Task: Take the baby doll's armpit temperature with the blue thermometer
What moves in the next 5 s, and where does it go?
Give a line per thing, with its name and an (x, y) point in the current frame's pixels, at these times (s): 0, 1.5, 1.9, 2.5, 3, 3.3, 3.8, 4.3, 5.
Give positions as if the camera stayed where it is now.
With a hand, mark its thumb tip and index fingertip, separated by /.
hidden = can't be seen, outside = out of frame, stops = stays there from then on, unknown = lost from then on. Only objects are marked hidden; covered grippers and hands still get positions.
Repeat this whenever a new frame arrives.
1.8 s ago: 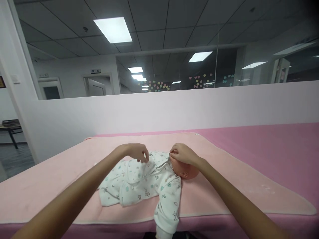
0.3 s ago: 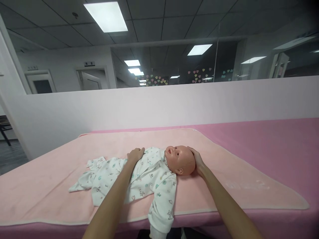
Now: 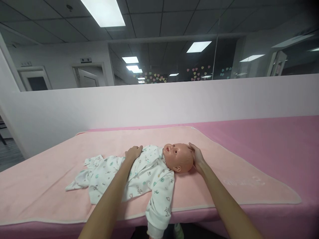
blue thermometer: hidden hidden hidden hidden hidden hidden (161, 153) (203, 181) (203, 182)
left hand: (142, 147)/(140, 151) (141, 146)/(140, 151) (143, 146)/(143, 148) (159, 159)/(159, 158) (148, 145)/(150, 147) (147, 144)/(149, 146) (158, 156)/(158, 158) (156, 151)/(156, 152) (155, 154)/(156, 152)
right hand: (188, 144)/(182, 146) (186, 147)/(183, 148) (184, 145)/(181, 147) (184, 147)/(179, 149) (154, 151)/(152, 150) (163, 150)/(161, 152) (180, 151)/(173, 155) (208, 173)/(203, 170) (159, 159)/(153, 156)

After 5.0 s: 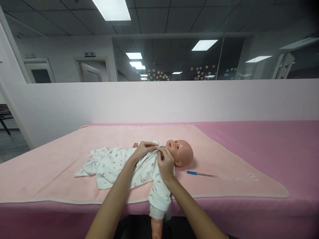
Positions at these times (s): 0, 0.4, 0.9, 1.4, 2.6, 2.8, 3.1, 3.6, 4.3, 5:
left hand: (157, 148)/(158, 146) (157, 149)/(159, 147) (157, 151)/(159, 147) (157, 152)/(159, 147) (157, 153)/(159, 148) (149, 157)/(152, 150) (144, 154)/(147, 152) (146, 157)/(147, 158) (147, 161)/(149, 156) (147, 158)/(146, 150)
right hand: (161, 152)/(155, 149) (159, 151)/(156, 149) (159, 152)/(156, 148) (161, 152)/(157, 148) (161, 151)/(158, 152) (161, 151)/(159, 152) (159, 154)/(153, 152) (150, 158)/(148, 158) stops

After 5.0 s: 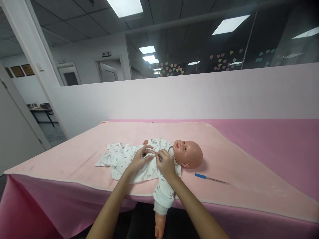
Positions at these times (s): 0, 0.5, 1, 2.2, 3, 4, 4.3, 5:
left hand: (154, 157)/(154, 149) (154, 156)/(156, 151) (152, 155)/(155, 152) (140, 158)/(143, 154) (144, 164)/(146, 162) (142, 163)/(143, 162) (143, 164)/(142, 165) (138, 167)/(142, 161)
right hand: (159, 155)/(155, 156) (158, 155)/(154, 155) (159, 154)/(154, 154) (146, 161)/(145, 157) (149, 160)/(149, 162) stops

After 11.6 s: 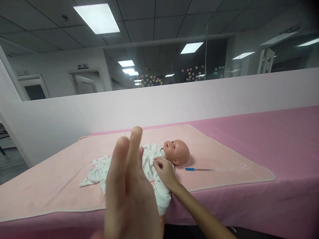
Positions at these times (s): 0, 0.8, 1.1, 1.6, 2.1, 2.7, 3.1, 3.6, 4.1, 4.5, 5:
blue thermometer: (197, 169) (199, 166) (194, 166) (169, 153) (157, 144) (171, 143) (177, 135) (183, 164) (191, 173) stops
white patterned baby onesie: (145, 166) (137, 170) stops
right hand: (157, 161)/(155, 167) (208, 164)/(207, 167) (192, 159)/(196, 168) (165, 148)/(171, 156) (158, 139)/(167, 131) (175, 128)/(171, 137) (168, 137)/(168, 148) (183, 154)/(180, 164) (198, 158)/(198, 155) (157, 158)/(152, 153) (159, 157)/(156, 152)

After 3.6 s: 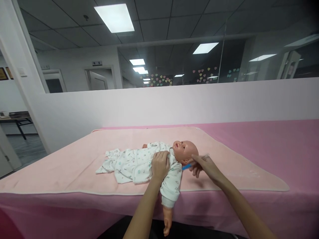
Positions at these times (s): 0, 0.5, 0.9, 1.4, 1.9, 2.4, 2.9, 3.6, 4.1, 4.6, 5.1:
blue thermometer: (193, 163) (200, 174) stops
left hand: (167, 159)/(170, 155) (169, 159)/(172, 158) (163, 156)/(165, 154) (164, 155)/(163, 152) (165, 156)/(164, 152) (165, 156)/(164, 152) (166, 156)/(163, 150) (163, 157)/(162, 149) (156, 158)/(157, 154) stops
right hand: (194, 153)/(189, 163) (207, 159)/(207, 157) (167, 156)/(162, 150) (168, 154)/(166, 150) (169, 154)/(167, 147) (169, 153)/(168, 147) (169, 154)/(167, 148) (169, 155)/(166, 153) (173, 154)/(167, 151) (162, 157)/(160, 155) (162, 156)/(161, 158)

